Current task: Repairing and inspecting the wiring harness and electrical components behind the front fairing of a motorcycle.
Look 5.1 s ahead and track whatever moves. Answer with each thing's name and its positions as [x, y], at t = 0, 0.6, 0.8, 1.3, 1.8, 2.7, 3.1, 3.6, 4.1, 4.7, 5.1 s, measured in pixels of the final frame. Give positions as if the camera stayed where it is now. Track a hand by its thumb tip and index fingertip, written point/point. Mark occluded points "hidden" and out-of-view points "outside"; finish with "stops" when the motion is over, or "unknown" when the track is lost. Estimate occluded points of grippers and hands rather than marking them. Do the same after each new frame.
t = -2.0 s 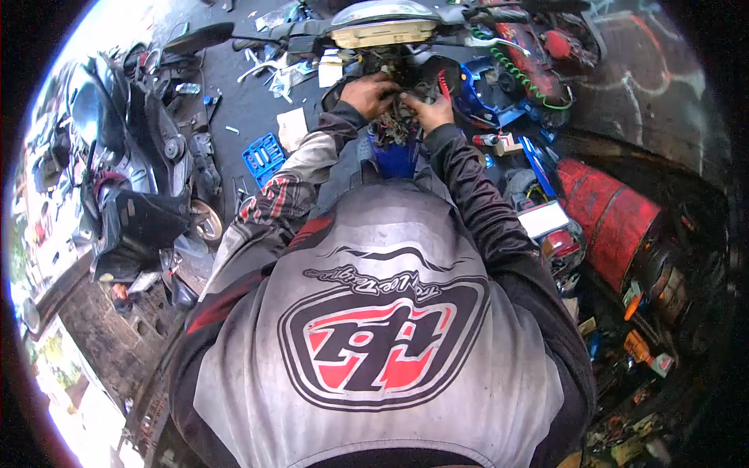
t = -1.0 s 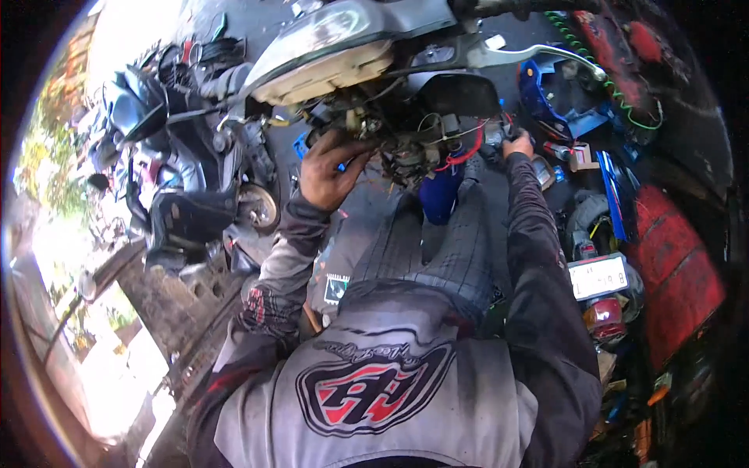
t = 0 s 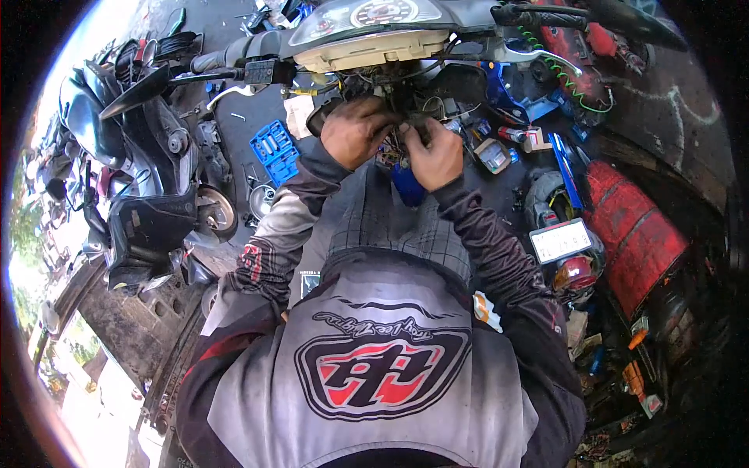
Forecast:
red-handled scissors: hidden hidden hidden [443, 94] [443, 94] [449, 105] [487, 147] [497, 204] [472, 266] [500, 314] [513, 327]
left hand: [388, 129]/[394, 116] [387, 130]/[394, 115] [383, 134]/[392, 120] [395, 201]/[413, 182] [372, 205]/[370, 186] [360, 208]/[354, 187] [384, 208]/[383, 190] [391, 206]/[396, 193] [389, 186]/[400, 175] [551, 289]/[561, 291] [557, 284]/[559, 284]
right hand: [409, 129]/[410, 126] [409, 137]/[408, 122] [404, 132]/[402, 130] [462, 165]/[457, 165] [451, 129]/[455, 126] [440, 112]/[445, 108] [481, 141]/[494, 143] [488, 204]/[490, 207] [462, 258]/[458, 263] [502, 302]/[495, 302] [501, 313]/[511, 314]

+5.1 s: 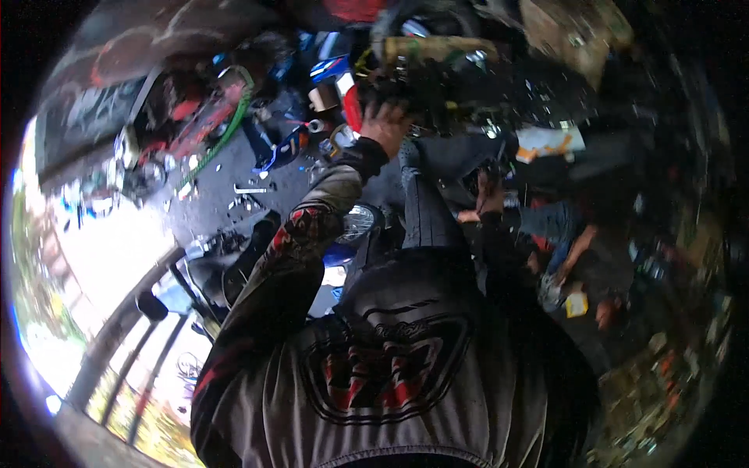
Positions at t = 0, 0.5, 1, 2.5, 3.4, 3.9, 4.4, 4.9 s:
red-handled scissors: [486, 184] [495, 118] [460, 53] [334, 23] [335, 31] [344, 33] stops
blue and black striped side panel: [331, 67] [331, 67] [331, 67] [325, 47] [325, 50] [325, 51] [329, 50] [335, 41]
left hand: [399, 132]/[406, 120] [358, 195]/[355, 186] [338, 125]/[336, 128] [310, 45]/[313, 43] [346, 66]/[346, 62] [344, 79]/[344, 80] [356, 84]/[351, 82] [357, 77]/[356, 77]
right hand: [472, 190]/[483, 169] [490, 103]/[498, 99] [466, 56]/[484, 47] [335, 31]/[345, 26] [329, 28]/[338, 28] [338, 35]/[349, 34] [341, 35]/[352, 32] [340, 31]/[352, 27]

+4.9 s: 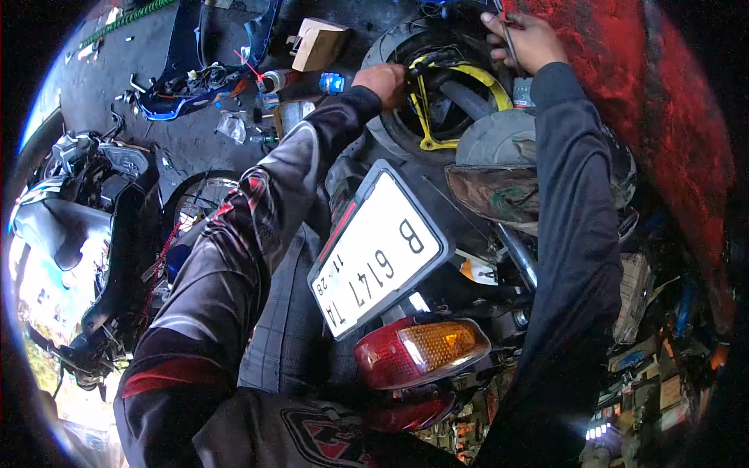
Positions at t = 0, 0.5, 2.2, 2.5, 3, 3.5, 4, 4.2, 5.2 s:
red-handled scissors: [507, 35] [503, 48] [509, 84] outside [300, 456] [233, 459] outside outside [170, 352]
short piece of black wire: hidden hidden [190, 68] hidden outside outside [205, 467] outside [223, 463]
blue and black striped side panel: [442, 5] [444, 24] [381, 13] stops
left hand: [402, 81]/[399, 77] [446, 40]/[440, 39] [196, 116]/[212, 97] [113, 460]/outside [249, 338]/[256, 336] [257, 433]/[236, 416] outside outside [296, 389]/[295, 380]
right hand: [483, 17]/[496, 24] [488, 28]/[491, 37] [463, 118]/[469, 106] outside [314, 460]/[314, 457] [243, 465]/outside outside outside [167, 355]/[172, 339]

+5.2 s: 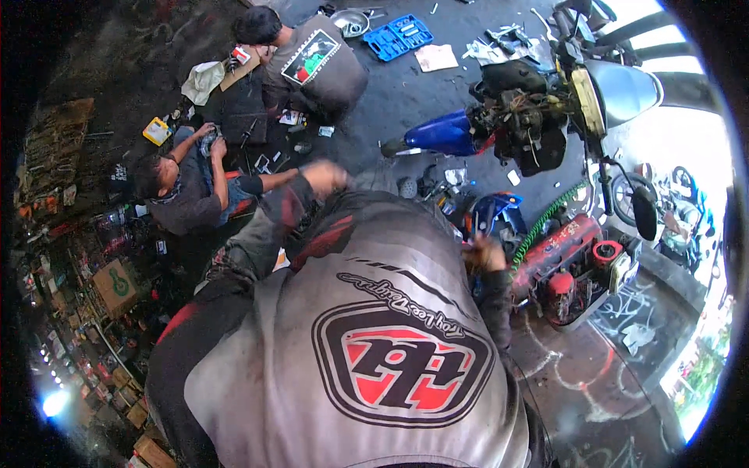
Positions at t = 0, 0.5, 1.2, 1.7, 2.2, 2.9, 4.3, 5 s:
red-handled scissors: [474, 246] [463, 143] [460, 229] [460, 226] [474, 108] [462, 110] [425, 144] [408, 76]
short piece of black wire: [414, 141] [393, 142] hidden hidden [452, 123] hidden [392, 93] [369, 86]
left hand: [340, 185]/[344, 184] [399, 133]/[415, 120] [313, 169]/[314, 167] [324, 158]/[323, 157] [454, 119]/[460, 121] [361, 113]/[367, 98] [391, 92]/[396, 99] [355, 111]/[364, 100]
right hand: [476, 234]/[472, 239] [437, 149]/[442, 138] [459, 246]/[464, 241] [445, 223]/[444, 228] [462, 123]/[470, 120] [455, 130]/[462, 127] [404, 142]/[429, 127] [379, 96]/[391, 91]

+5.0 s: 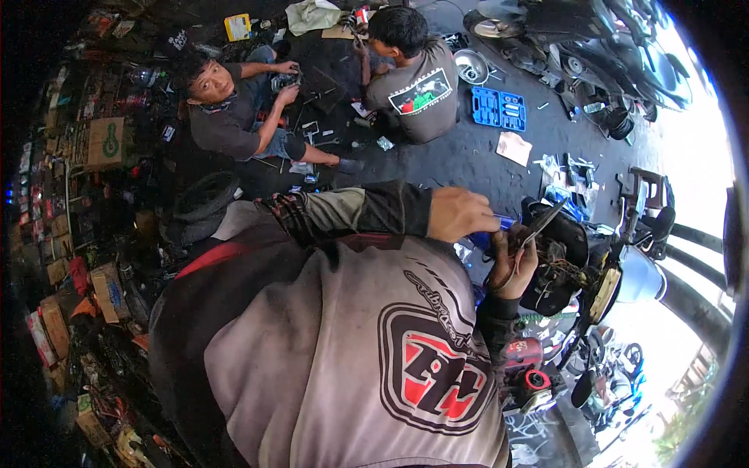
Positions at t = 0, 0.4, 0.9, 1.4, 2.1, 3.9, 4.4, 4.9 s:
red-handled scissors: [529, 238] [533, 254] [501, 227] [466, 201] [535, 151] [546, 143] stops
short piece of black wire: [501, 222] [535, 227] [565, 231] [559, 247] [565, 265] [557, 260] [563, 265] [566, 267]
left hand: [477, 230]/[489, 228] [445, 111]/[447, 107] [565, 231]/[561, 230] [563, 248]/[559, 248] [566, 270]/[566, 260] [563, 260]/[561, 258] stops
right hand: [500, 233]/[509, 234] [521, 244]/[536, 230] [444, 285]/[439, 260] [516, 304]/[515, 290] [556, 275]/[562, 282] [550, 268]/[551, 261] [560, 270]/[563, 274] [559, 279]/[564, 282]

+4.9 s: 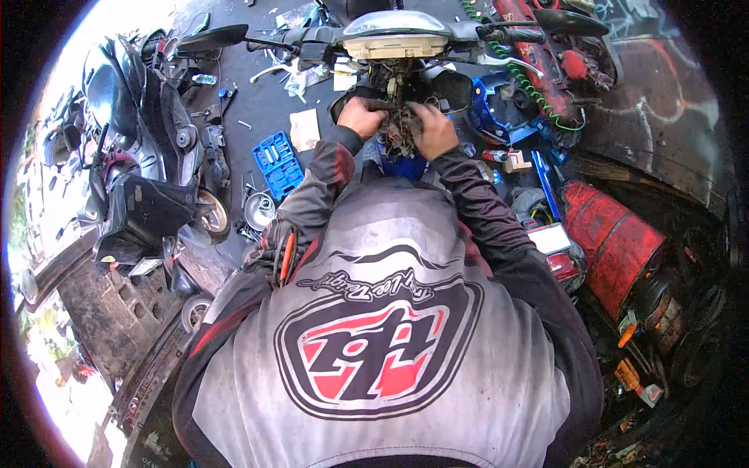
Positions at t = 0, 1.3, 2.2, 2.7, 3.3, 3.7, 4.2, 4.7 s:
red-handled scissors: [286, 256] [294, 261] [296, 284] [308, 296] [324, 294] [314, 292] [303, 290] [302, 270]
short piece of black wire: [394, 109] [421, 144] [440, 164] [443, 150] [417, 140] [422, 140] [415, 139] [440, 126]
left hand: [386, 113]/[385, 108] [396, 108]/[402, 104] [400, 160]/[402, 163] [387, 184]/[370, 182] [400, 141]/[385, 132] [396, 142]/[382, 134] [390, 147]/[380, 139] [431, 132]/[435, 120]
right hand: [414, 118]/[414, 104] [442, 158]/[438, 166] [448, 165]/[441, 161] [446, 151]/[445, 154] [416, 144]/[415, 133] [423, 139]/[422, 137] [414, 136]/[416, 133] [443, 132]/[457, 119]

